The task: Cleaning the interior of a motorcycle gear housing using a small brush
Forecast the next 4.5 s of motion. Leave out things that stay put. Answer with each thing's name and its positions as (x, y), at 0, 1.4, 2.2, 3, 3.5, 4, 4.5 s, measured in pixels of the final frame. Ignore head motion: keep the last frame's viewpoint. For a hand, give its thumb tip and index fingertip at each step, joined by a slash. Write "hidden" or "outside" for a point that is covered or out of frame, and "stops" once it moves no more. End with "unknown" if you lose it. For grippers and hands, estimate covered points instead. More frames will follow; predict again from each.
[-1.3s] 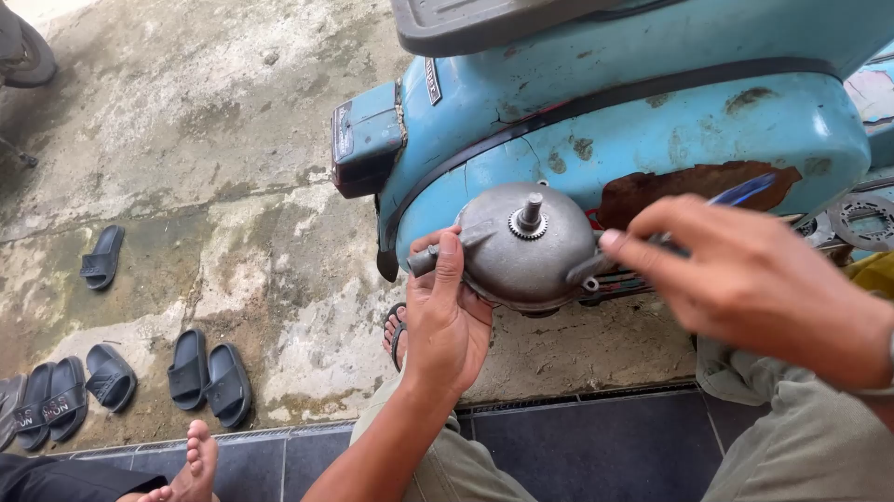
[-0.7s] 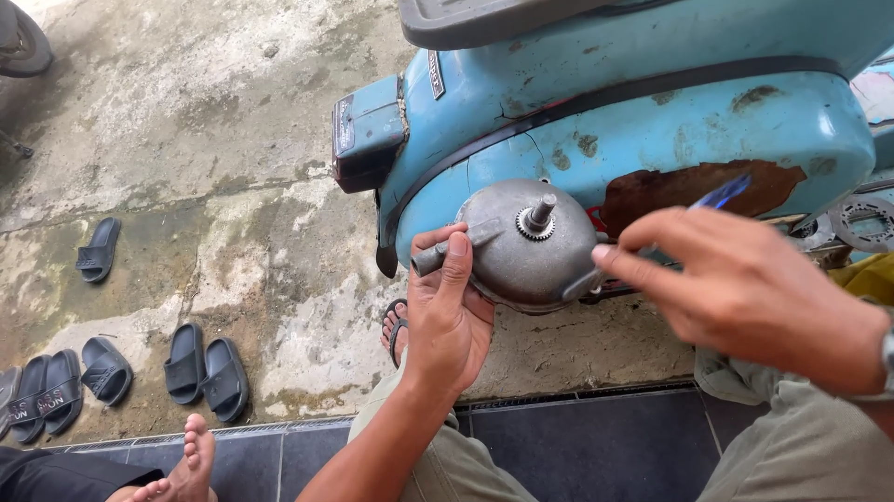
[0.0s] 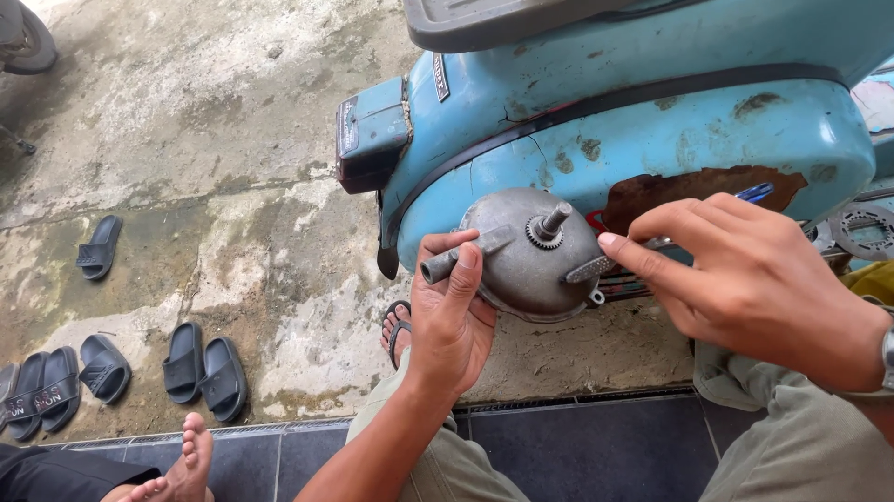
round gray metal gear housing: (531, 255) (543, 266) (546, 273) (538, 278) (561, 288) (558, 290) (553, 291)
small toothbrush with blue handle: (661, 241) (644, 267) (631, 280) (654, 289) (655, 296) (656, 283) (647, 272)
left hand: (467, 255)/(469, 240) (491, 268)/(507, 248) (534, 285)/(538, 258) (546, 290)/(545, 263) (553, 284)/(554, 261) (549, 282)/(551, 263) (527, 270)/(550, 262)
right hand: (644, 259)/(609, 241) (645, 285)/(591, 262) (621, 295)/(570, 269) (624, 307)/(582, 291) (632, 316)/(583, 300) (619, 304)/(608, 299) (624, 298)/(602, 287)

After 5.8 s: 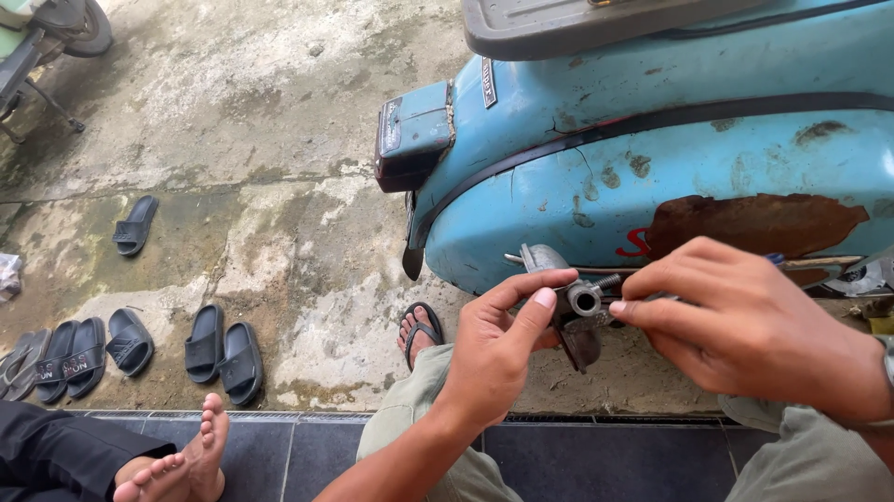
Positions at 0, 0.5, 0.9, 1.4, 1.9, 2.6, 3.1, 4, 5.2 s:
round gray metal gear housing: (573, 307) (572, 308) (580, 307) (586, 313) (580, 313) (576, 301) (574, 291) (573, 289) (577, 280)
small toothbrush with blue handle: (662, 296) (660, 293) (674, 281) (688, 295) (681, 308) (689, 302) (668, 334) (688, 356) (641, 316)
left hand: (549, 293)/(574, 276) (554, 294)/(568, 274) (561, 293)/(578, 267) (564, 290)/(581, 265) (559, 293)/(570, 253) (551, 283)/(539, 228) (549, 289)/(530, 233) (548, 292)/(529, 235) (553, 306)/(540, 280)
right hand: (641, 322)/(620, 312) (642, 322)/(628, 308) (653, 307)/(642, 290) (658, 316)/(643, 309) (660, 331)/(638, 324) (657, 325)/(643, 316) (637, 335)/(639, 325) (640, 343)/(669, 349) (649, 322)/(672, 329)

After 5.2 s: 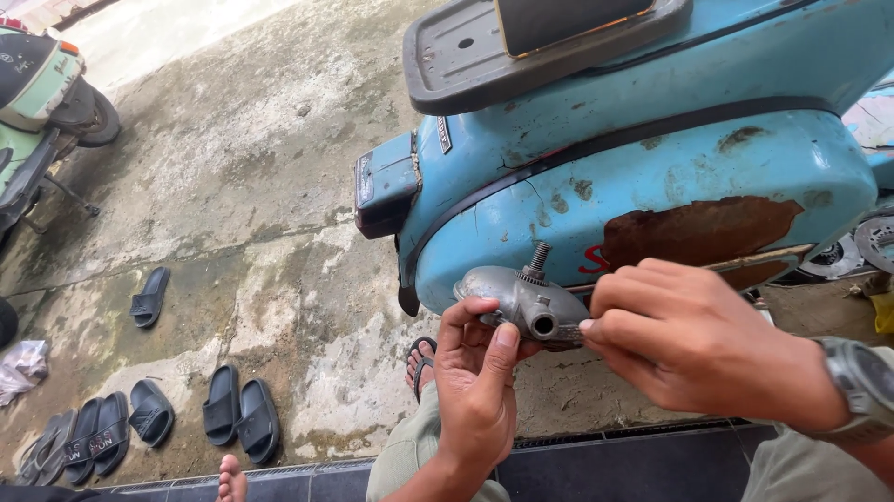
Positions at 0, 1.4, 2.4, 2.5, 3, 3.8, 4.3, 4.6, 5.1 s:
round gray metal gear housing: (527, 304) (583, 321) (570, 329) (560, 321) (535, 313) (527, 314) (523, 315) (521, 315) (529, 327)
small toothbrush with blue handle: (578, 332) (606, 236) (680, 183) (677, 213) (641, 274) (604, 325) (619, 309) (619, 297) (598, 302)
left hand: (508, 330)/(495, 308) (523, 337)/(526, 275) (488, 288)/(579, 284) (480, 285)/(566, 272) (451, 290)/(534, 262) (458, 303)/(516, 287) (443, 291)/(510, 261) (442, 298)/(495, 282) (447, 315)/(547, 302)
right hand: (585, 337)/(608, 340) (590, 272)/(575, 248) (683, 200)/(644, 187) (691, 231)/(655, 189) (676, 283)/(639, 252) (646, 329)/(621, 315) (635, 324)/(611, 310) (630, 307)/(612, 296) (638, 311)/(609, 293)

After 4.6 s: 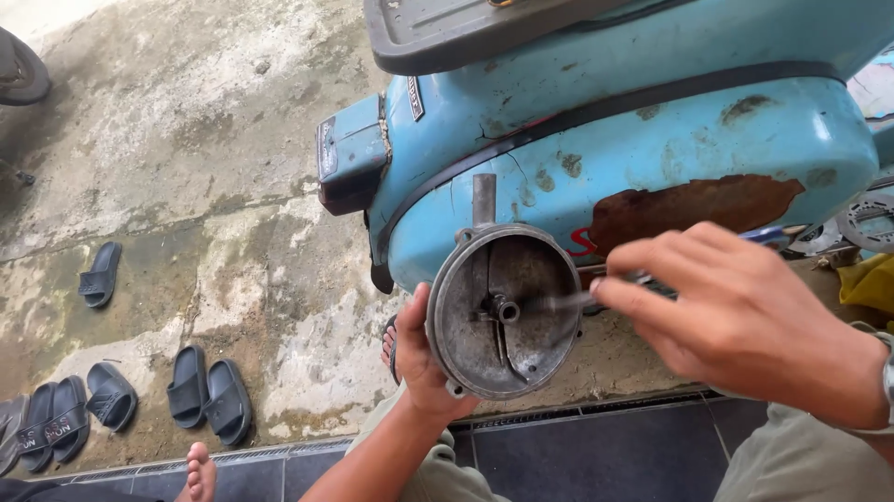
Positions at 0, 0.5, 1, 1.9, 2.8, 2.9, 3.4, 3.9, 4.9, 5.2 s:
round gray metal gear housing: (504, 308) (513, 320) (509, 357) (530, 349) (527, 343) (528, 344) (532, 349) (523, 332) (528, 307) (527, 304)
small toothbrush with blue handle: (615, 290) (590, 294) (577, 311) (592, 302) (588, 294) (586, 291) (608, 284) (624, 277) (646, 311) (599, 307)
left hand: (417, 290)/(477, 272) (422, 309)/(532, 292) (429, 331)/(508, 314) (444, 317)/(553, 303) (439, 321)/(546, 315) (445, 324)/(549, 315) (455, 331)/(548, 324) (455, 314)/(521, 284) (481, 296)/(531, 255) (484, 305)/(528, 249)
right hand: (626, 301)/(607, 290) (633, 304)/(603, 285) (625, 323)/(593, 300) (615, 313)/(591, 292) (627, 301)/(605, 284) (622, 304)/(601, 279) (638, 285)/(629, 276) (623, 296)/(607, 277) (629, 327)/(617, 310) (638, 315)/(616, 299)

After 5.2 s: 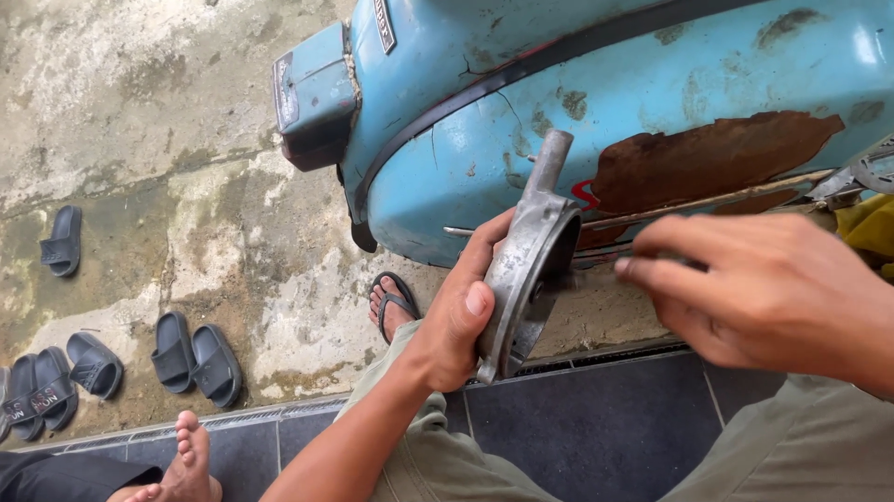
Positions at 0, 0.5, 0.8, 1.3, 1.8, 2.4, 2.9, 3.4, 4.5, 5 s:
round gray metal gear housing: (528, 280) (527, 280) (528, 279) (519, 280) (505, 262) (500, 260) (499, 259) (509, 263) stops
small toothbrush with blue handle: (608, 275) (595, 286) (585, 288) (588, 260) (597, 240) (590, 255) (586, 271) (575, 295) (581, 266) (586, 295)
left hand: (480, 290)/(527, 210) (480, 303)/(530, 207) (481, 301)/(528, 203) (456, 301)/(521, 202) (420, 249)/(492, 235) (413, 288)/(407, 244) (400, 260)/(437, 268) (417, 259)/(484, 225) (432, 309)/(499, 207) (430, 299)/(495, 202)
right hand: (653, 283)/(627, 266) (622, 290)/(622, 274) (618, 290)/(608, 280) (623, 270)/(609, 254) (625, 249)/(615, 230) (611, 268)/(614, 249) (610, 285)/(606, 259) (609, 305)/(596, 284) (612, 280)/(602, 254) (612, 302)/(606, 289)

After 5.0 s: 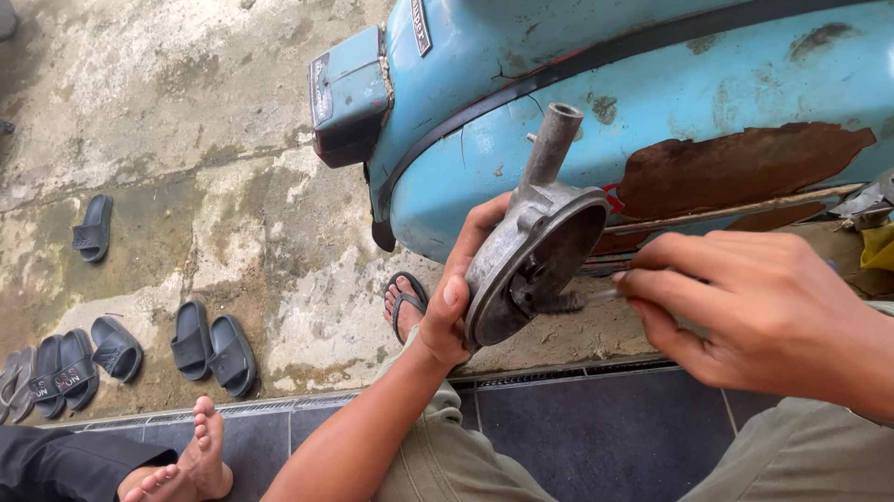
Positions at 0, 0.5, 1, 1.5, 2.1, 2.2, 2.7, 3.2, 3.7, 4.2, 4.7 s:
round gray metal gear housing: (535, 261) (536, 263) (535, 259) (531, 256) (519, 252) (516, 247) (548, 266) (546, 262) (555, 271) (561, 279) (564, 275)
small toothbrush with blue handle: (609, 294) (601, 292) (606, 275) (615, 261) (614, 272) (636, 247) (612, 227) (613, 217) (622, 211) (636, 218) (644, 248)
left hand: (460, 288)/(523, 200) (464, 292)/(529, 201) (470, 287)/(525, 197) (468, 283)/(518, 193) (436, 252)/(502, 202) (435, 272)/(442, 225) (458, 234)/(530, 217) (452, 231)/(535, 205) (469, 235)/(507, 255) (469, 230)/(562, 221) (482, 227)/(567, 221)
right hand: (635, 302)/(628, 289) (627, 306)/(622, 291) (634, 294)/(626, 276) (646, 270)/(640, 254) (647, 287)/(638, 266) (659, 264)/(652, 241) (644, 245)/(632, 216) (643, 241)/(634, 205) (651, 229)/(643, 203) (659, 237)/(653, 212) (627, 275)/(618, 243)

